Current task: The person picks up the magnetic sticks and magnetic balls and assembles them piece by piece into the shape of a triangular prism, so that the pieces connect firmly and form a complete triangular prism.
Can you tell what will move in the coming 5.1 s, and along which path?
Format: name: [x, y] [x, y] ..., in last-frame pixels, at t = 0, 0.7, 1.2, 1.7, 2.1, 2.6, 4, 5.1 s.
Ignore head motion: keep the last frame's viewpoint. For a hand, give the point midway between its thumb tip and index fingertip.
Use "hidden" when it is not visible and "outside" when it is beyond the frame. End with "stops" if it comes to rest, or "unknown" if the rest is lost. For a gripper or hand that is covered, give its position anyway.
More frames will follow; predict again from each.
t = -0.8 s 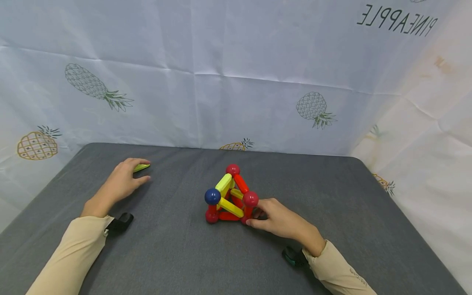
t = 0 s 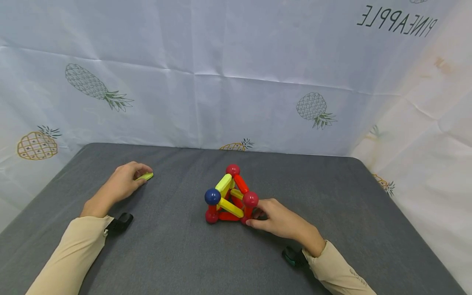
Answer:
lime-yellow magnetic stick: [147, 176] [152, 180] [163, 185] [171, 190] [176, 186] [185, 181] [226, 185] [234, 198]
left hand: [146, 178] [151, 183] [162, 189] [172, 193] [179, 187] [187, 182] [228, 190] [237, 203]

